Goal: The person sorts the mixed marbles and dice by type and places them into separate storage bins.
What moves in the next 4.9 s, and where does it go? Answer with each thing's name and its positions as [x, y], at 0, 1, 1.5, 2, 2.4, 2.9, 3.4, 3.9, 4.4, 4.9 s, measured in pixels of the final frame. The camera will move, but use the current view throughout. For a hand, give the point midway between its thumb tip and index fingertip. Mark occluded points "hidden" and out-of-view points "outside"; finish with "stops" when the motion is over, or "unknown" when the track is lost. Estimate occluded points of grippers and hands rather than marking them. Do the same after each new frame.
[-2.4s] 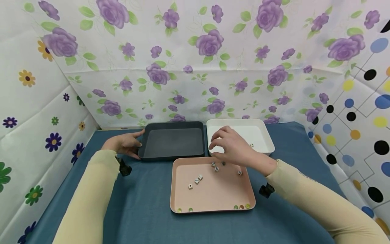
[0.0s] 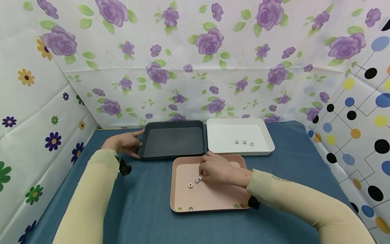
white die: [200, 178] [207, 169] [208, 164] [214, 159] [220, 150] [229, 140] [237, 131] [242, 130] [246, 132] [242, 137]
right hand: [199, 176] [207, 166] [208, 163] [213, 158] [220, 149] [228, 140] [236, 133] [241, 132] [244, 133] [240, 137]

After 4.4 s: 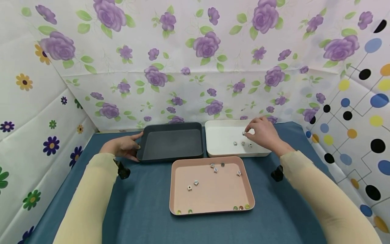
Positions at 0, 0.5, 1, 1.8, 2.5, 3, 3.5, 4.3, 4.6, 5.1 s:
white die: [244, 134] [240, 138] stops
right hand: [242, 135] [238, 138] [237, 140] [241, 132] [240, 132] [235, 135] [224, 140] [205, 158] [202, 164] [198, 174]

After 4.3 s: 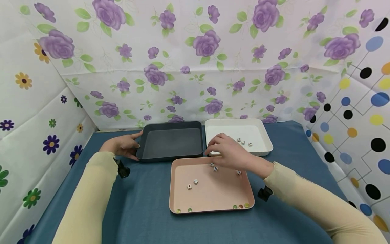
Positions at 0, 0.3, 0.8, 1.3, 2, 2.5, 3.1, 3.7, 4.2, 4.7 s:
white die: [196, 182] [196, 182] [196, 182] [196, 182] [196, 183] [196, 183] [197, 179] [211, 157] [231, 134] [244, 122]
right hand: [205, 157] [202, 163] [198, 173] [194, 177] [194, 180] [194, 181] [196, 176] [210, 156] [230, 135] [242, 123]

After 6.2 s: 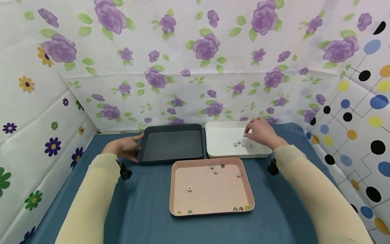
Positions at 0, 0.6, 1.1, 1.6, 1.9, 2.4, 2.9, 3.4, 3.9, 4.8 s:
right hand: [242, 135] [240, 139] [240, 136] [240, 131] [239, 130] [233, 130] [227, 135] [222, 144] [218, 153] [221, 169]

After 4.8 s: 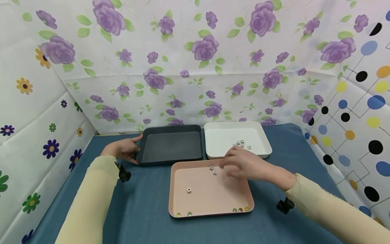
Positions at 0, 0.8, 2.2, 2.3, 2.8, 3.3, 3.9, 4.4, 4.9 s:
green glass marble: [235, 210] [235, 210] [235, 210] [235, 210] [234, 209] [234, 209] [233, 208] [228, 198] [224, 189]
right hand: [220, 170] [225, 186] [229, 205] [229, 206] [228, 206] [227, 206] [227, 206] [225, 193] [221, 186]

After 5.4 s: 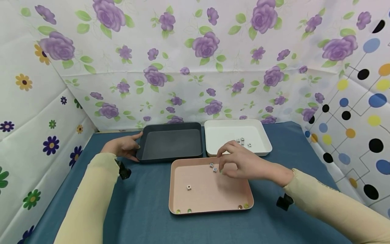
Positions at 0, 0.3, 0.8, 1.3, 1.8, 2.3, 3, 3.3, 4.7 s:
green glass marble: [223, 174] [221, 164] [216, 147] [210, 131] [208, 122] [205, 117] [199, 128] [196, 136] hidden
right hand: [220, 170] [218, 162] [215, 147] [209, 133] [206, 123] [203, 118] [197, 128] [195, 135] [197, 139]

